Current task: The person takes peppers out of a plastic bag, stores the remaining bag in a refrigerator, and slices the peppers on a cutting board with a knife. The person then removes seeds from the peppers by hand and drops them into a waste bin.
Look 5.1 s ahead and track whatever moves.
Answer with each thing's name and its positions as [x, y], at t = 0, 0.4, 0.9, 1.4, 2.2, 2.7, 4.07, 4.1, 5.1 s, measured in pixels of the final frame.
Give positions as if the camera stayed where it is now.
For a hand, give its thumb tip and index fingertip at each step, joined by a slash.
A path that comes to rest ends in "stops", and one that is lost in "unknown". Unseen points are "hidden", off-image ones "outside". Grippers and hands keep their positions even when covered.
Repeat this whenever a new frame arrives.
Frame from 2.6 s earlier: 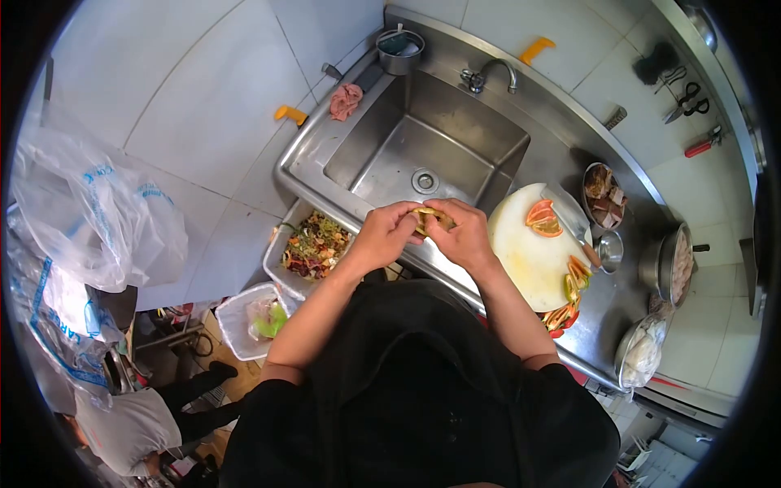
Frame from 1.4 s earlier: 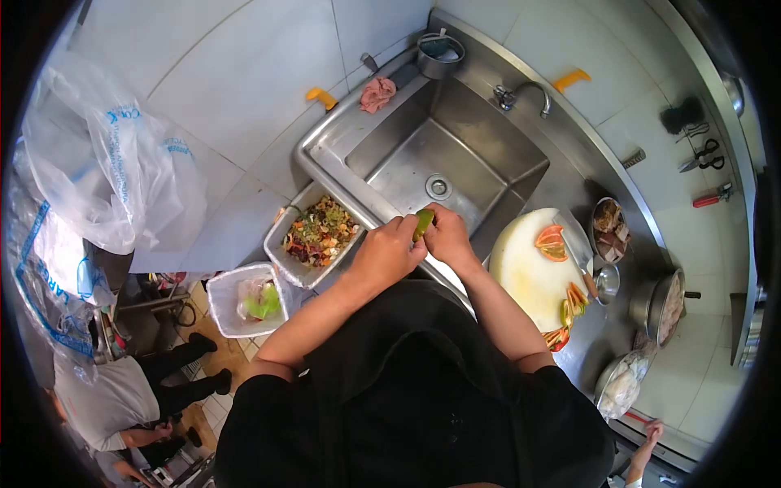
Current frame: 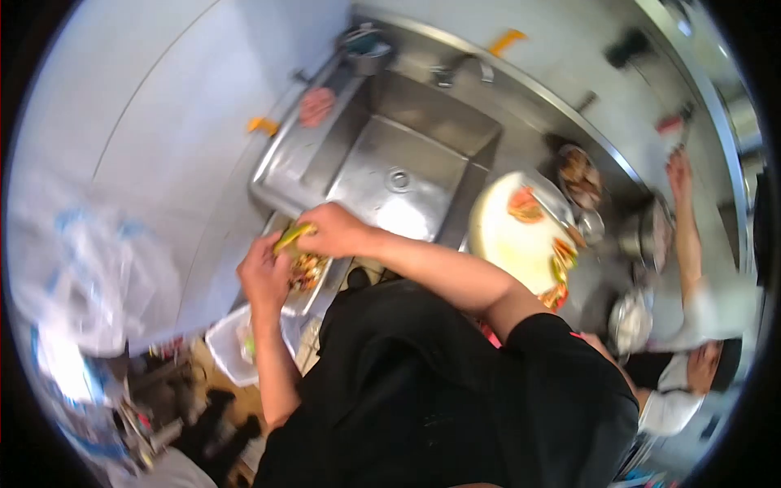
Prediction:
green pepper piece: [293, 235] [261, 237] [277, 239] [494, 222] [515, 226] stops
yellow-green pepper piece: [558, 266] [558, 266] [558, 266] [560, 267] [519, 231] [449, 224] [320, 271] [320, 268] [235, 312]
left hand: [280, 247]/[277, 232] [244, 241]/[241, 226] [266, 237]/[265, 236] [493, 214]/[493, 208] [511, 223]/[519, 217] [437, 227]/[445, 212] [319, 288]/[313, 289] [318, 289]/[312, 291] [222, 324]/[220, 313]
right hand: [300, 238]/[300, 228] [335, 204]/[329, 202] [451, 218]/[453, 211] [558, 268]/[571, 270] [518, 227]/[522, 221] [445, 223]/[448, 216] [321, 268]/[318, 255] [324, 268]/[322, 254] [279, 238]/[271, 239]

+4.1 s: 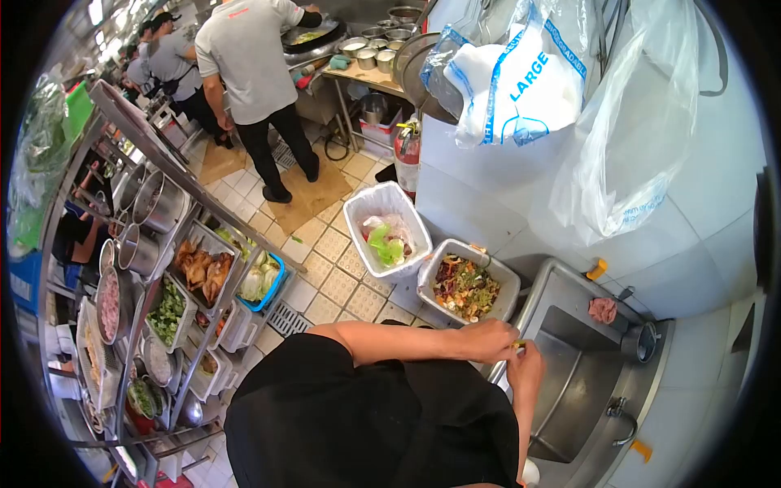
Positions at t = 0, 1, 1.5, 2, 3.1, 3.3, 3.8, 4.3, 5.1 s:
yellow-green pepper piece: [519, 345] [513, 278] [523, 294] [521, 441] [516, 473] stops
orange-green pepper piece: outside outside outside outside outside [518, 485] [551, 449] [556, 400] [560, 379]
left hand: [510, 347]/[505, 340] [499, 262]/[506, 260] [518, 278]/[519, 278] [525, 431]/[526, 430] outside [535, 479]/[539, 485] [560, 438]/[568, 447] [571, 383]/[573, 385] [564, 375]/[568, 374]
right hand: [513, 346]/[522, 343] [551, 315]/[549, 307] [531, 350]/[555, 317] outside outside [527, 482]/[529, 486] [553, 443]/[553, 441] [552, 401]/[559, 391] [563, 381]/[565, 374]

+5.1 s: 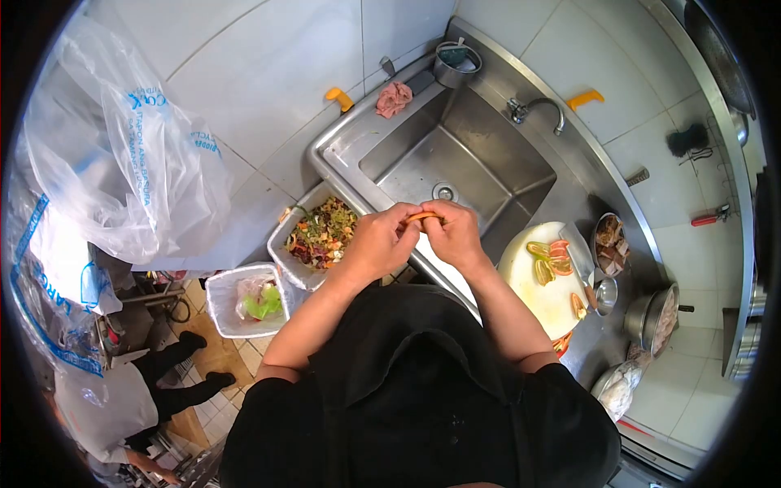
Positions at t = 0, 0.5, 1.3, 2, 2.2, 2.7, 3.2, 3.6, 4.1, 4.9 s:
orange-green pepper piece: [422, 217] [401, 209] [295, 222] [289, 219] [316, 205] [372, 217] [336, 199] [422, 219] [556, 263] [556, 263]
orange pepper piece: [577, 305] [577, 305] [577, 305] [577, 305] [577, 305] [577, 305] [577, 305] [577, 305] [577, 305] [544, 271]
left hand: [415, 218]/[418, 208] [390, 218]/[385, 212] [272, 228]/[270, 224] [268, 223]/[268, 221] [291, 207]/[290, 202] [353, 212]/[351, 206] [320, 197]/[318, 192] [418, 216]/[418, 205] [474, 244]/[477, 230] [505, 255]/[513, 241]
right hand: [427, 213]/[421, 206] [404, 216]/[412, 202] [364, 203]/[354, 198] [367, 209]/[353, 219] [360, 234]/[358, 215] [393, 226]/[396, 208] [396, 196]/[393, 195] [449, 220]/[447, 208] [581, 283]/[586, 282] [544, 272]/[544, 263]

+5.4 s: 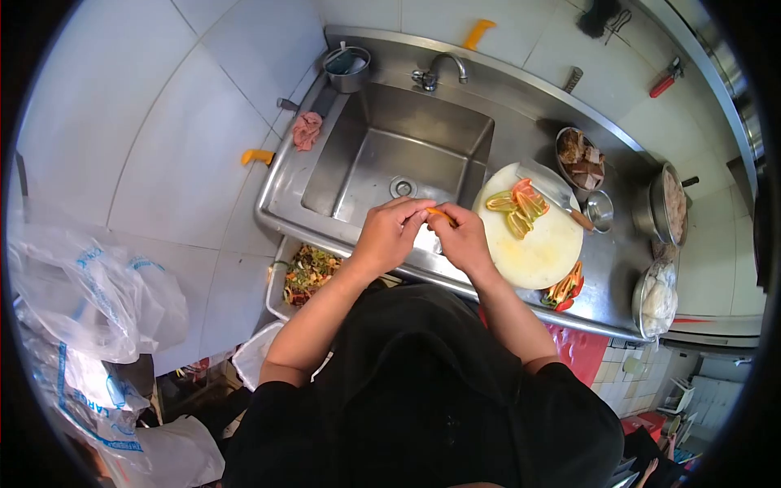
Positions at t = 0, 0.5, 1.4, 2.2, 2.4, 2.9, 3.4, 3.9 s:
orange pepper piece: [436, 213] [425, 225] [366, 226] [287, 279] [271, 287] [258, 315] [261, 294] [361, 252]
left hand: [424, 211]/[432, 200] [413, 222]/[420, 211] [353, 229]/[348, 223] [265, 280]/[266, 277] [247, 294]/[247, 291] [243, 320]/[245, 320] [241, 298]/[241, 295] [345, 253]/[342, 243]
right hand: [430, 212]/[427, 215] [419, 224]/[410, 223] [366, 224]/[367, 213] [309, 265]/[302, 272] [294, 268]/[290, 271] [274, 273]/[267, 281] [278, 283]/[282, 276] [369, 243]/[362, 232]

